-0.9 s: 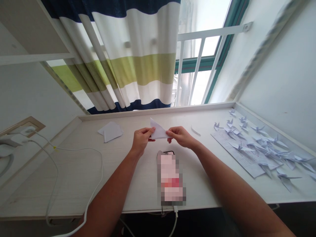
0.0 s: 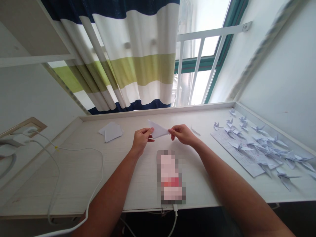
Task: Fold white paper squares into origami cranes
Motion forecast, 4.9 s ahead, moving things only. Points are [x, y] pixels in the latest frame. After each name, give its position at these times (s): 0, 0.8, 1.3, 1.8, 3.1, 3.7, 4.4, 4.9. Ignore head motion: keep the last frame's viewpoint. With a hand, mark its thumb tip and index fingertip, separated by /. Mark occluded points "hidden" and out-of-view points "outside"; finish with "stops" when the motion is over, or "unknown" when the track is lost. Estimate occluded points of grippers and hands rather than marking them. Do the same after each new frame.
white origami paper square: [157, 130] [169, 142] [168, 142] [162, 135] [159, 129] [162, 129] [161, 129] [162, 134]
left hand: [155, 127]/[155, 131] [166, 138]/[165, 140] [166, 137]/[164, 140] [158, 129]/[157, 135] [153, 127]/[149, 128] [160, 132]/[159, 135] [154, 129]/[154, 128] [154, 130]/[154, 130]
right hand: [168, 130]/[171, 137] [165, 130]/[167, 135] [165, 128]/[164, 128] [160, 138]/[157, 129] [165, 129]/[165, 130] [166, 126]/[166, 129] [171, 125]/[169, 125] [172, 130]/[173, 131]

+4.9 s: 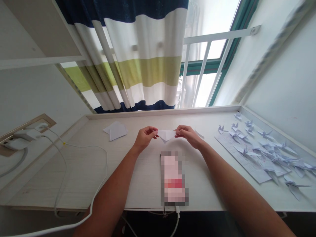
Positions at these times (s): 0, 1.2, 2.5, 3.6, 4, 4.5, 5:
white origami paper square: [166, 135] [169, 141] [166, 134] [166, 133] [165, 131] [165, 132] [168, 134]
left hand: [158, 131]/[158, 131] [163, 131]/[163, 132] [164, 131]/[163, 136] [165, 132]/[165, 134] [164, 133]/[164, 137] [165, 133]/[165, 135] [168, 137]/[167, 138]
right hand: [176, 131]/[177, 133] [169, 137]/[165, 138] [172, 131]/[169, 134] stops

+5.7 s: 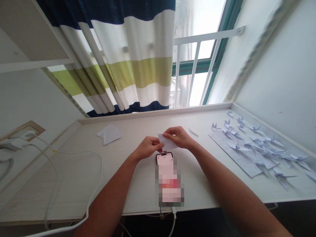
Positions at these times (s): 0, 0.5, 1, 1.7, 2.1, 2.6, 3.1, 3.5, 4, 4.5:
white origami paper square: [166, 142] [168, 145] [168, 144] [168, 144] [166, 144] [161, 140] [156, 135] [152, 129] [160, 130] [158, 131]
left hand: [165, 144]/[164, 148] [165, 147]/[163, 151] [167, 143]/[164, 149] [167, 143]/[165, 149] [164, 141]/[163, 146] [159, 137]/[159, 141] [154, 132]/[154, 136] [152, 128]/[153, 131] [154, 129]/[158, 133] [158, 135]/[157, 130]
right hand: [162, 134]/[164, 138] [160, 135]/[161, 139] [161, 132]/[162, 135] [162, 132]/[163, 137] [162, 134]/[164, 140] [162, 136]/[166, 141] [165, 133]/[171, 141] [161, 138]/[157, 130] [166, 129]/[166, 130] [167, 127]/[167, 130]

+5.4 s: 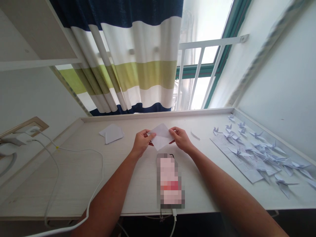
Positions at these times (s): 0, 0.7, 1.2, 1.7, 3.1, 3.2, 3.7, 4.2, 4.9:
left hand: [157, 133]/[154, 134] [156, 132]/[154, 131] [157, 131]/[148, 131] [159, 136]/[157, 129] [161, 138]/[160, 138] [160, 138]/[159, 138] [154, 131]/[154, 133] [157, 133]/[158, 135] [159, 133]/[159, 131]
right hand: [169, 128]/[168, 132] [168, 131]/[168, 135] [168, 130]/[171, 130] [167, 133]/[166, 131] [163, 136]/[164, 139] [164, 136]/[165, 139] [171, 129]/[173, 134] [165, 137]/[165, 141] [164, 140]/[160, 135]

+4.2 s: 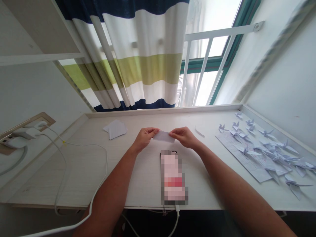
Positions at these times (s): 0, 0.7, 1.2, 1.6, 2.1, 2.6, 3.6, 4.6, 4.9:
white origami paper square: [163, 136] [165, 138] [166, 131] [165, 130] [165, 131] [165, 131] [166, 136] [161, 133] [163, 134]
left hand: [160, 129]/[161, 132] [163, 130]/[163, 127] [161, 130]/[155, 118] [162, 130]/[161, 127] [161, 132]/[160, 127] [161, 132]/[159, 128] stops
right hand: [169, 133]/[168, 137] [168, 137]/[163, 131] [173, 129]/[171, 126] [172, 129]/[170, 127] [171, 130]/[170, 129] [172, 130]/[170, 129] [172, 130]/[169, 130] [175, 126]/[176, 131] [170, 130]/[168, 128]

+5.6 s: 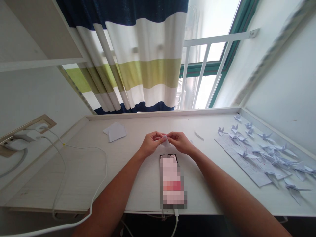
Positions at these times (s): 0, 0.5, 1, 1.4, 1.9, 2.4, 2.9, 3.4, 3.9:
left hand: [166, 138]/[163, 139] [165, 137]/[164, 135] [166, 137]/[165, 136] [168, 139]/[166, 141] [171, 140]/[170, 143] [172, 140]/[172, 143] [172, 141]/[170, 146] [173, 149]/[173, 145] [173, 143]/[171, 148]
right hand: [165, 137]/[164, 139] [165, 137]/[165, 139] [166, 136]/[168, 138] [167, 135]/[167, 136] [169, 131]/[170, 134] [169, 131]/[169, 136] [168, 131]/[169, 136] stops

